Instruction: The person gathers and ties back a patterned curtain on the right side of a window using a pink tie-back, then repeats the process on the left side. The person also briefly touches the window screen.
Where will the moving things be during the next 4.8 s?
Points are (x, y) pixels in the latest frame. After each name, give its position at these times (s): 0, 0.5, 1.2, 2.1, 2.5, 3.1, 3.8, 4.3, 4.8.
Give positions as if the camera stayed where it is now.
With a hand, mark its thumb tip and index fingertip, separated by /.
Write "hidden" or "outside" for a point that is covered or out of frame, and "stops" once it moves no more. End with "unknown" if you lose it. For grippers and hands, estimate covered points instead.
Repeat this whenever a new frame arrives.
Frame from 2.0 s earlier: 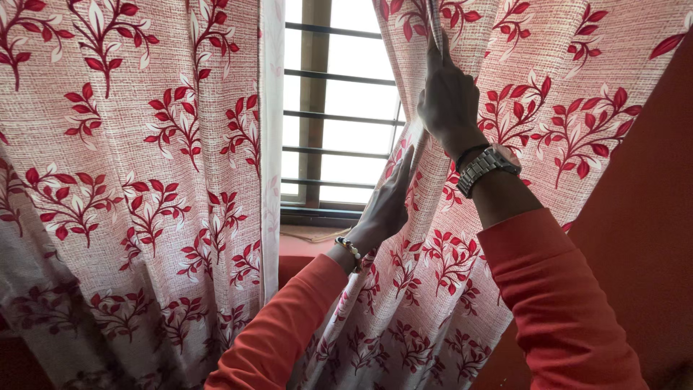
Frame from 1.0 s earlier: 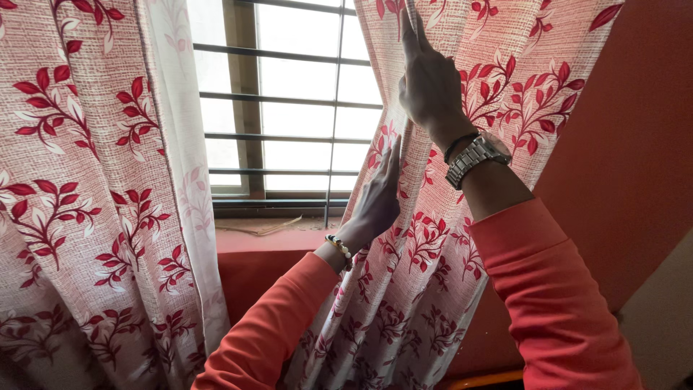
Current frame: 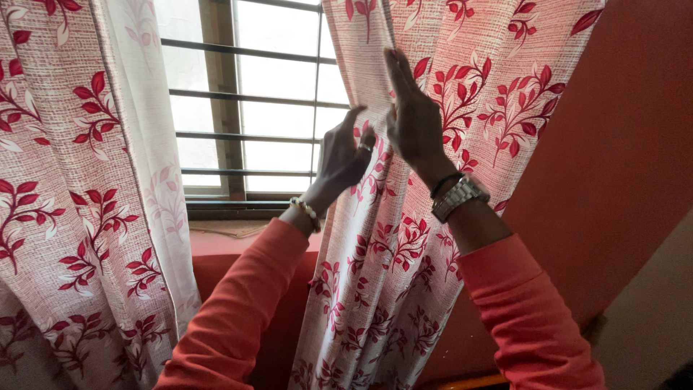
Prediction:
red leaf-patterned curtain: (417, 190) (433, 177) (440, 182) (466, 189) (478, 184) (489, 185) (494, 189) stops
left hand: (368, 136)/(362, 116) (386, 33)/outside (437, 43)/outside (494, 38)/(498, 31) (501, 46)/(503, 50) (461, 75)/(467, 80) (462, 77)/(474, 79) stops
right hand: (399, 104)/(392, 49) (380, 164)/(378, 129) (399, 192)/(400, 164) (424, 205)/(483, 184) (442, 207)/(487, 181) (460, 212)/(490, 187) (471, 209)/(486, 189) (478, 209)/(491, 191) (484, 209)/(496, 191)

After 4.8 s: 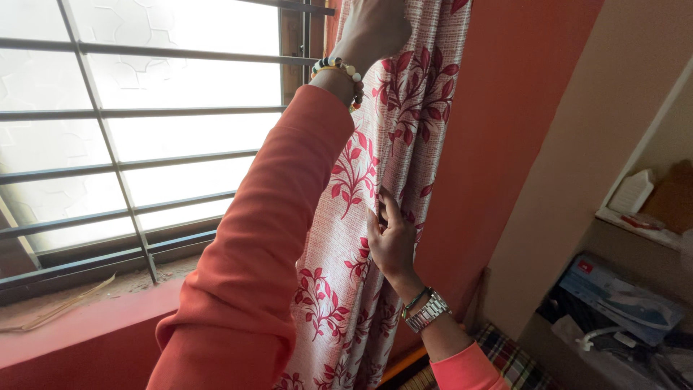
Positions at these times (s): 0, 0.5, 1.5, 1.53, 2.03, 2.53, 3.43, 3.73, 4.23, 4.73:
red leaf-patterned curtain: (377, 184) (381, 184) (396, 185) (397, 185) (397, 186) (399, 185) (401, 175) (403, 179) (392, 208) (392, 215)
left hand: (329, 64)/(342, 65) (398, 31)/(395, 33) (444, 14)/(441, 18) (443, 19)/(439, 23) (441, 19)/(439, 26) unknown
right hand: (370, 208)/(378, 186) (374, 210)/(383, 189) (400, 205)/(411, 185) (401, 206)/(411, 186) (400, 207)/(409, 191) (404, 204)/(413, 189) (405, 201)/(416, 183) (407, 202)/(418, 184) (404, 212)/(412, 197) (413, 225)/(415, 219)

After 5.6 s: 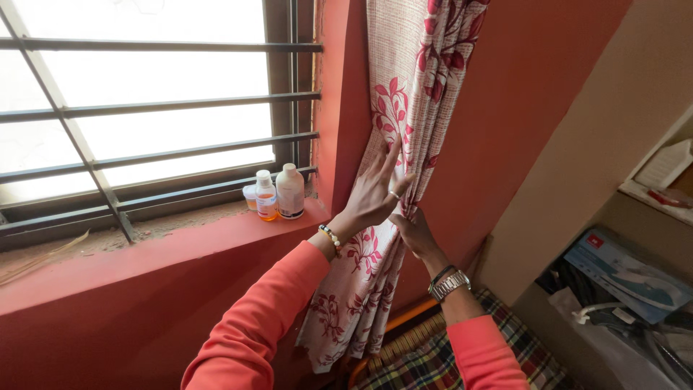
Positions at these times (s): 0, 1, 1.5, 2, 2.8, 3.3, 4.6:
red leaf-patterned curtain: (398, 168) (390, 183) (383, 190) (379, 191) (375, 185) (387, 191) (395, 196)
pink fabric tie-back: hidden (331, 268) (322, 263) (313, 251) (348, 279) (358, 272) (377, 288)
left hand: (414, 182)/(394, 135) (330, 266)/(332, 258) (298, 268)/(301, 263) (297, 252)/(294, 241) (394, 282)/(392, 278) (395, 284)/(395, 280) (361, 266)/(364, 261)
right hand: (386, 213)/(385, 211) (394, 238)/(390, 227) (391, 238)/(387, 225) (388, 242)/(384, 228) (378, 239)/(376, 244) (386, 249)/(392, 263) (398, 270)/(393, 269)

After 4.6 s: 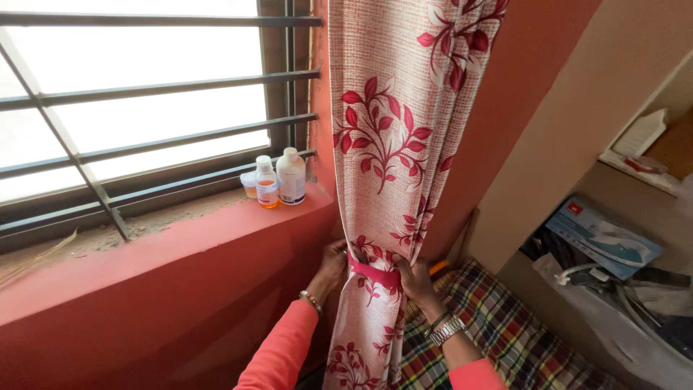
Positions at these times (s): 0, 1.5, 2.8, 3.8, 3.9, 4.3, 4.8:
red leaf-patterned curtain: (388, 179) (360, 171) (358, 167) (353, 181) stops
pink fabric tie-back: (375, 274) (343, 255) (342, 244) (345, 247) (342, 243) stops
left hand: (355, 251)/(357, 246) (370, 278)/(372, 260) (369, 269)/(372, 260) (372, 268)/(384, 256) (371, 264)/(380, 254) (371, 257)/(375, 247) (370, 256)/(372, 254)
right hand: (396, 256)/(390, 255) (371, 248)/(370, 244) (384, 247)/(375, 257) (380, 263)/(382, 255) stops

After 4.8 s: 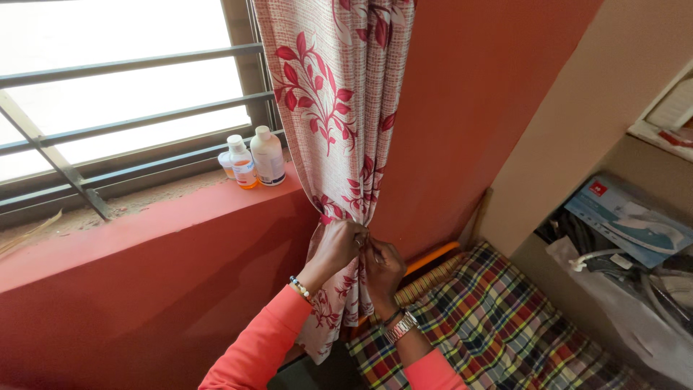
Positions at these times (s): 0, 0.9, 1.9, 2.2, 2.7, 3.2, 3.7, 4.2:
red leaf-patterned curtain: (341, 163) (339, 163) (334, 153) (332, 142) (330, 138) (329, 150) (275, 230) (275, 230)
pink fabric tie-back: (329, 220) (327, 220) (339, 242) (337, 243) (329, 243) (322, 258) (260, 332) (260, 332)
left hand: (360, 237)/(362, 235) (354, 234)/(356, 231) (328, 236)/(298, 217) (331, 247)/(304, 222) (317, 244)/(316, 231) (330, 249)/(316, 229) (289, 257)/(273, 222) (197, 249)/(157, 204)
right hand: (367, 244)/(370, 237) (360, 242)/(363, 232) (349, 249)/(357, 228) (340, 251)/(349, 221) (340, 248)/(342, 237) (340, 248)/(364, 222) (294, 250)/(319, 218) (201, 237)/(208, 191)

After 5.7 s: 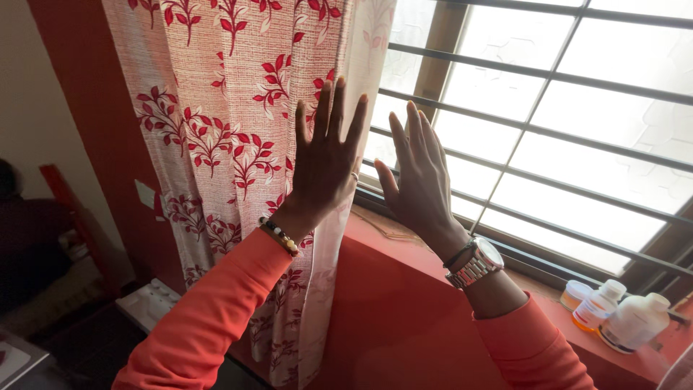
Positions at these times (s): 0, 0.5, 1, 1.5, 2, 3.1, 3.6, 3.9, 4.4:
red leaf-patterned curtain: (260, 163) (260, 163) (260, 163) (209, 111) (200, 112) (203, 106) (197, 89) stops
left hand: (354, 154)/(361, 93) (334, 155)/(316, 91) (333, 158)/(301, 98) (318, 161)/(317, 130) (305, 150)/(306, 144) (275, 131)/(277, 133) (267, 129)/(267, 126) (266, 127)/(265, 123) (258, 127)/(259, 121)
right hand: (376, 163)/(395, 114) (339, 144)/(356, 96) (326, 129)/(355, 82) (315, 118)/(344, 82) (289, 111)/(321, 77) (270, 107)/(298, 72) (250, 101)/(274, 61) (250, 99)/(271, 60) (243, 99)/(266, 58)

